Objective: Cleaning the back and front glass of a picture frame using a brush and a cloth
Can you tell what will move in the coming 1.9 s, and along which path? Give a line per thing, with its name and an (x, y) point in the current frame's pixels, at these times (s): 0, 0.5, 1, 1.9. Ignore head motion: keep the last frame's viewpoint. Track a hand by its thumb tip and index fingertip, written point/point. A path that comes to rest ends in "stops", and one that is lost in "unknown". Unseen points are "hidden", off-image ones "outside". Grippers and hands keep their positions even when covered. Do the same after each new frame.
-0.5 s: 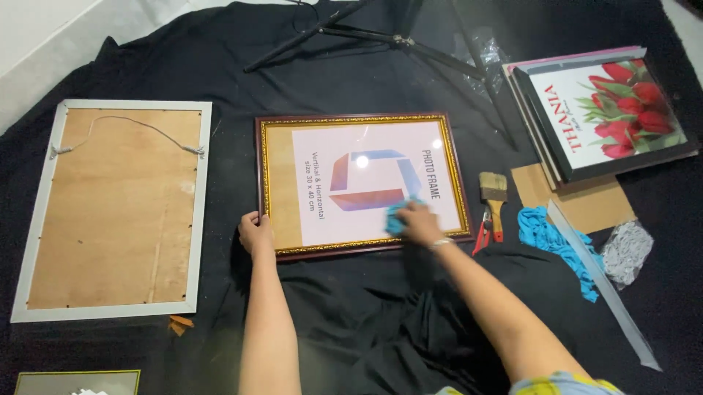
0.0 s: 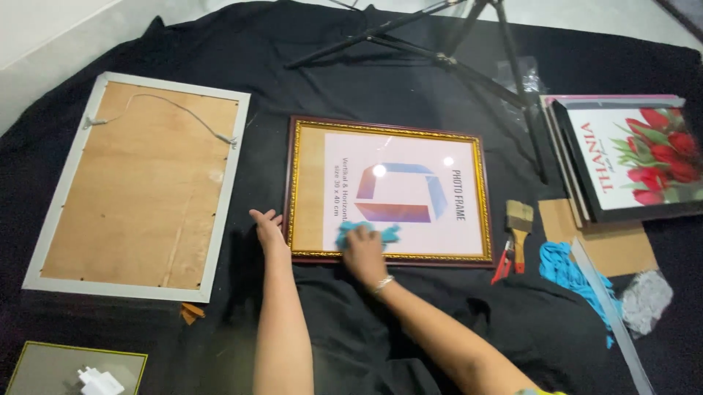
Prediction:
small blue cleaning cloth: (365, 234) (298, 218) (297, 135) (452, 138)
left hand: (249, 208)/(273, 209) (224, 212)/(266, 208) (289, 211)/(276, 213) (287, 215)/(274, 216)
right hand: (351, 251)/(350, 239) (288, 240)/(279, 235) (295, 129)/(287, 119) (457, 127)/(475, 128)

